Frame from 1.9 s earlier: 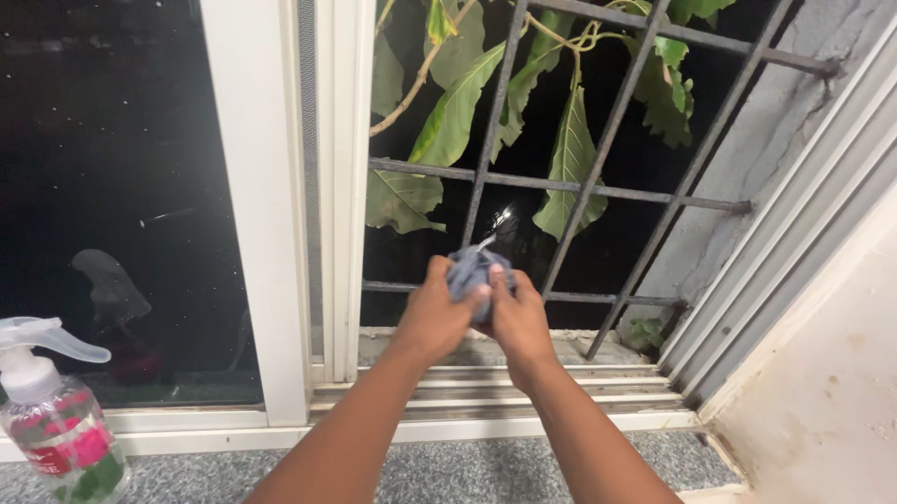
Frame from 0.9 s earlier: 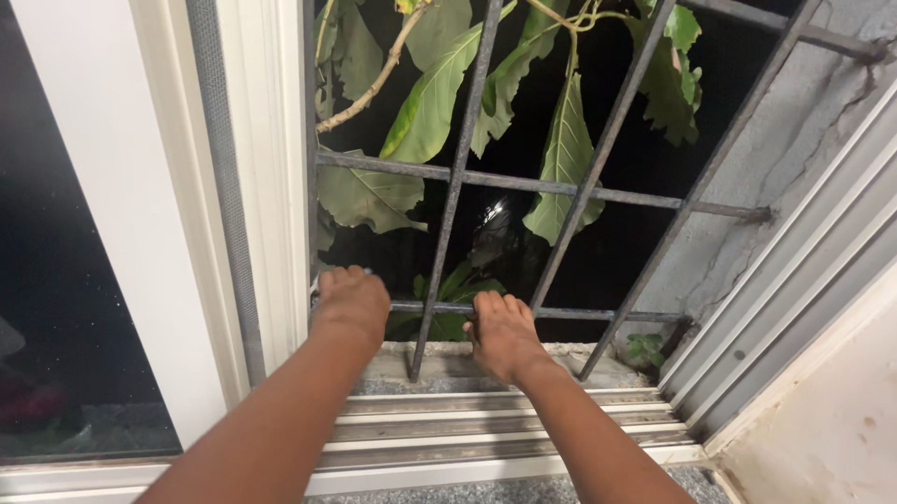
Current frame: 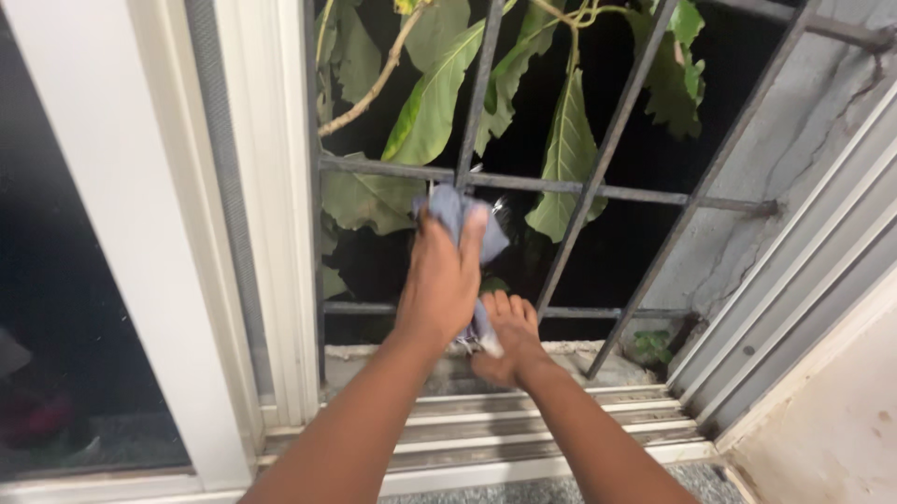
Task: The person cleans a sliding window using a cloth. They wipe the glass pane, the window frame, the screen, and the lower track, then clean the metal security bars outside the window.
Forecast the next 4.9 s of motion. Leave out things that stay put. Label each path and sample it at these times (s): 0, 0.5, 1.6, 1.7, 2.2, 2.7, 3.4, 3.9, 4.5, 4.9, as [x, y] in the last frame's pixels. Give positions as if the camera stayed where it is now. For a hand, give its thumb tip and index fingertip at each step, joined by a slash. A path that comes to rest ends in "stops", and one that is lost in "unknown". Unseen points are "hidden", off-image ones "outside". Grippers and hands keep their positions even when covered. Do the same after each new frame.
blue-grey cloth: [465, 235] [451, 315] [547, 281] [563, 257] [548, 266] [552, 283] [611, 252] [579, 292] [552, 274] [530, 296]
left hand: [476, 205]/[433, 197] [463, 315]/[417, 284] [444, 278]/[446, 270] [447, 277]/[445, 268] [452, 269]/[446, 261] [451, 274]/[444, 263] [453, 274]/[447, 267] [428, 290]/[422, 287] [392, 321]/[399, 319] [382, 320]/[395, 325]
right hand: [475, 354]/[481, 304] [465, 372]/[487, 302] [533, 279]/[566, 268] [551, 252]/[578, 246] [535, 257]/[567, 252] [553, 288]/[585, 277] [587, 287]/[618, 252] [581, 285]/[590, 276] [566, 269]/[584, 250] [516, 303]/[531, 280]

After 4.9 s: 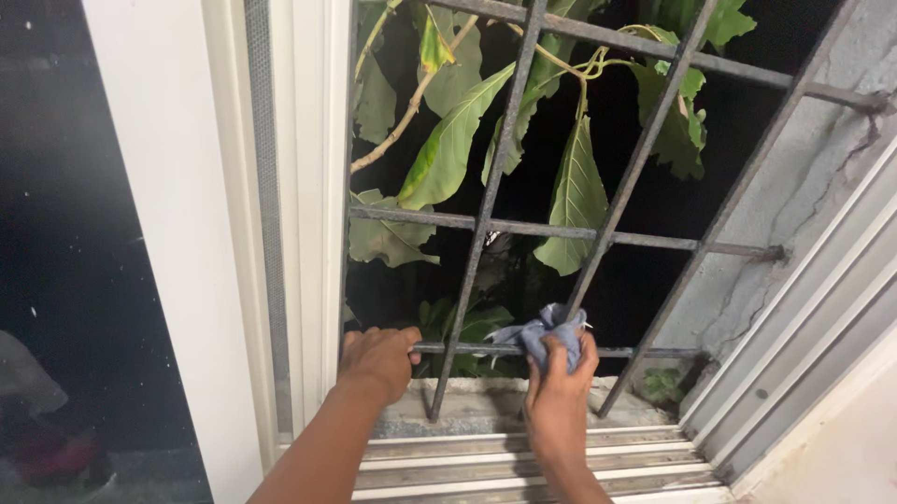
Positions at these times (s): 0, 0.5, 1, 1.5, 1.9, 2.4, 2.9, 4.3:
blue-grey cloth: [551, 337] [449, 310] [461, 291] [477, 263] [470, 341] [516, 341] [599, 259] [653, 342]
right hand: [537, 344]/[552, 322] [462, 303]/[472, 290] [446, 306]/[462, 279] [456, 298]/[469, 268] [471, 381]/[464, 353] [529, 403]/[508, 361] [577, 287]/[599, 264] [633, 353]/[646, 335]

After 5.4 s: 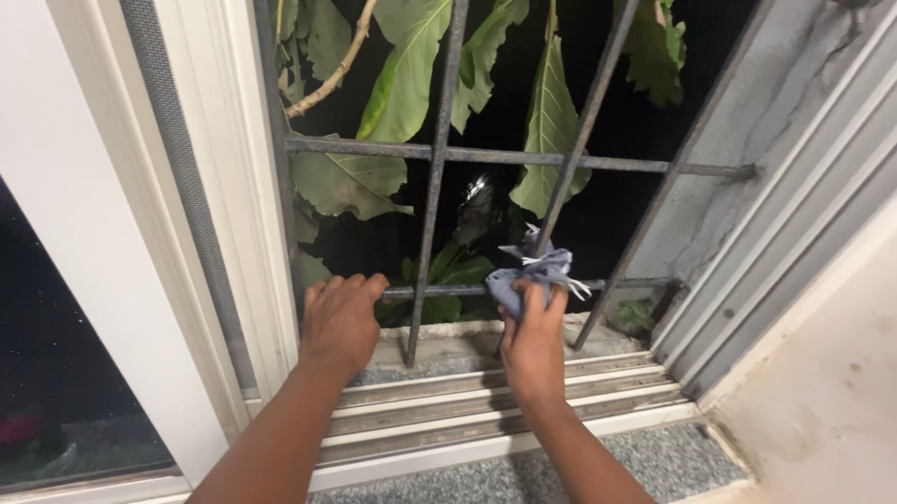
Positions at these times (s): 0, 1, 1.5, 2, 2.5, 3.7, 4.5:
blue-grey cloth: [533, 280] [520, 233] [468, 167] [471, 245] [458, 267] [532, 323] [586, 301]
left hand: [355, 316]/[382, 292] [362, 322]/[383, 304] [361, 322]/[382, 305] [361, 323]/[380, 310] [363, 322]/[383, 309] [372, 313]/[381, 290] [414, 344]/[404, 342]
right hand: [510, 309]/[518, 285] [516, 260]/[520, 221] [427, 213]/[451, 174] [461, 305]/[447, 262] [482, 312]/[464, 271] [517, 320]/[546, 314] [560, 313]/[591, 290]

